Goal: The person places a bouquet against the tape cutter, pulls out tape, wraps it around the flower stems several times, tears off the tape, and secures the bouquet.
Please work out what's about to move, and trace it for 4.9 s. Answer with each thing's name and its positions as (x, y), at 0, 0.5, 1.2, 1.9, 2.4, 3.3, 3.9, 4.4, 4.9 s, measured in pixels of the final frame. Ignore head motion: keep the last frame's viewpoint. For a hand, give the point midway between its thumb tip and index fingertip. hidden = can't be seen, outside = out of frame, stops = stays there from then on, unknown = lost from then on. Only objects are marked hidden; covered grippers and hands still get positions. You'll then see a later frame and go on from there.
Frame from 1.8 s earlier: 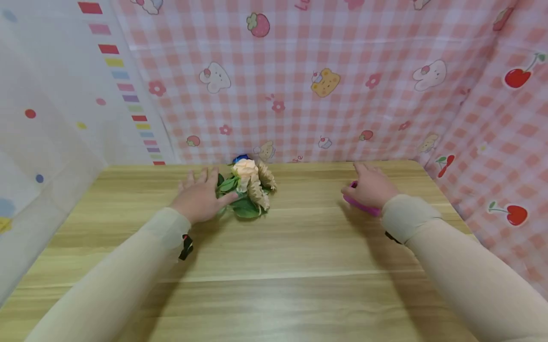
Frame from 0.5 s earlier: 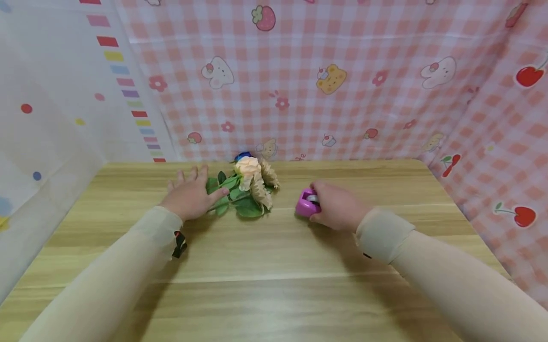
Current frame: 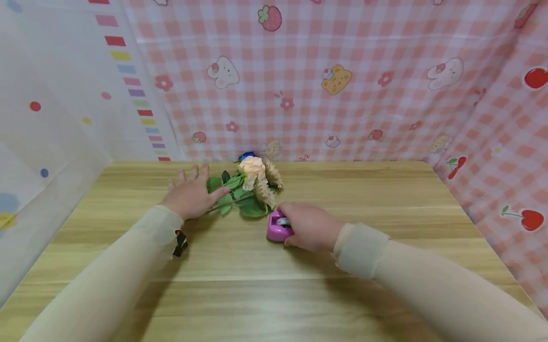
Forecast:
right hand: (279, 226) (273, 231) (278, 224) (288, 223) (290, 223) stops

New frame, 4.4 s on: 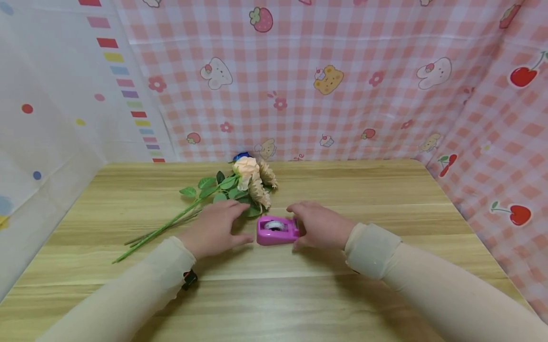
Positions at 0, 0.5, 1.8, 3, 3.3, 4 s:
bouquet of artificial flowers: (228, 190) (228, 190) (241, 176) (327, 186) (330, 195) (334, 208)
left hand: (251, 219) (200, 203) (208, 212) (297, 228) (307, 230) (300, 244)
right hand: (287, 226) (287, 226) (293, 225) (327, 228) (338, 234) (346, 244)

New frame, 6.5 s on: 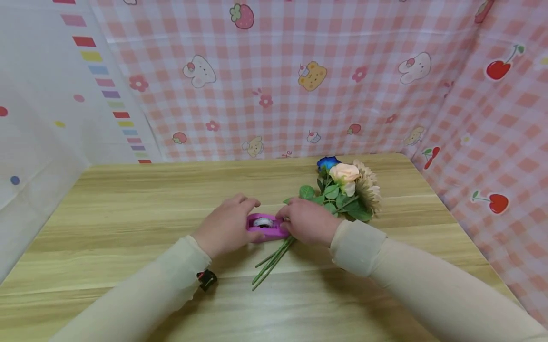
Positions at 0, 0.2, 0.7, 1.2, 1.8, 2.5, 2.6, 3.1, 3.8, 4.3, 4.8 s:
left hand: (262, 218) (262, 221) (263, 223) (263, 224) (263, 224) (262, 223) (262, 223) (272, 231) (275, 254) stops

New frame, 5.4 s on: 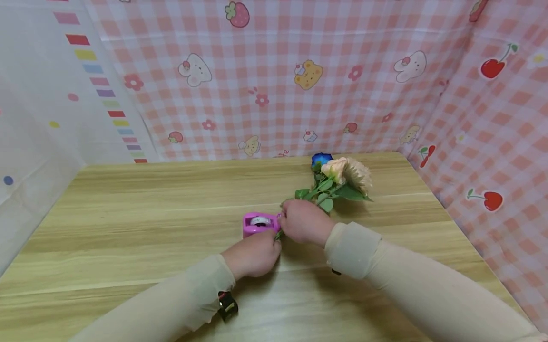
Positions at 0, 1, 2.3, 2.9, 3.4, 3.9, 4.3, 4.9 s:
bouquet of artificial flowers: (320, 193) (315, 188) (319, 193) (321, 193) (310, 186) (304, 185) stops
right hand: (279, 217) (282, 214) (277, 222) (282, 221) (286, 224) (283, 225) (284, 227) (286, 228)

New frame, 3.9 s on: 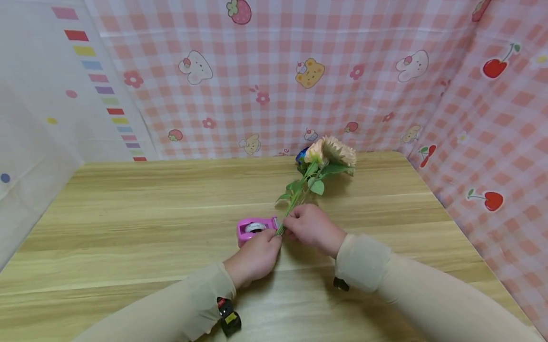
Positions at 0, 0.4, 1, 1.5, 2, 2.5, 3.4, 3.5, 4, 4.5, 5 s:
bouquet of artificial flowers: (305, 184) (305, 184) (304, 185) (304, 186) (304, 185) (302, 181) (301, 178) (301, 178) (300, 177) stops
pink tape dispenser: (256, 229) (256, 229) (256, 229) (256, 229) (256, 229) (256, 229) (256, 229) (256, 229) (256, 229) (256, 229) (267, 232)
left hand: (281, 232) (281, 231) (280, 232) (281, 234) (281, 236) (281, 234) (283, 234) (283, 235) (281, 237) (273, 250) (262, 232)

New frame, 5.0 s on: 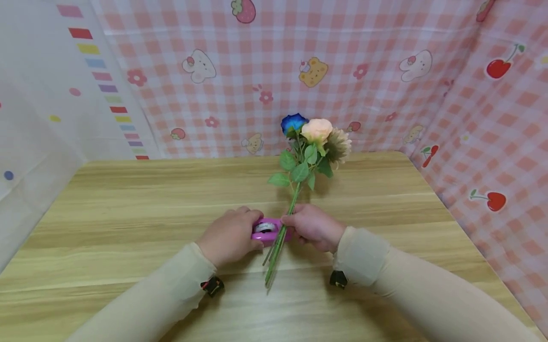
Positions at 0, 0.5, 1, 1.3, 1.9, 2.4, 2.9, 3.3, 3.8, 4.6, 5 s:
bouquet of artificial flowers: (302, 172) (305, 168) (305, 169) (309, 168) (313, 165) (315, 164) (316, 165) (315, 166) (315, 167) (318, 165) (316, 162)

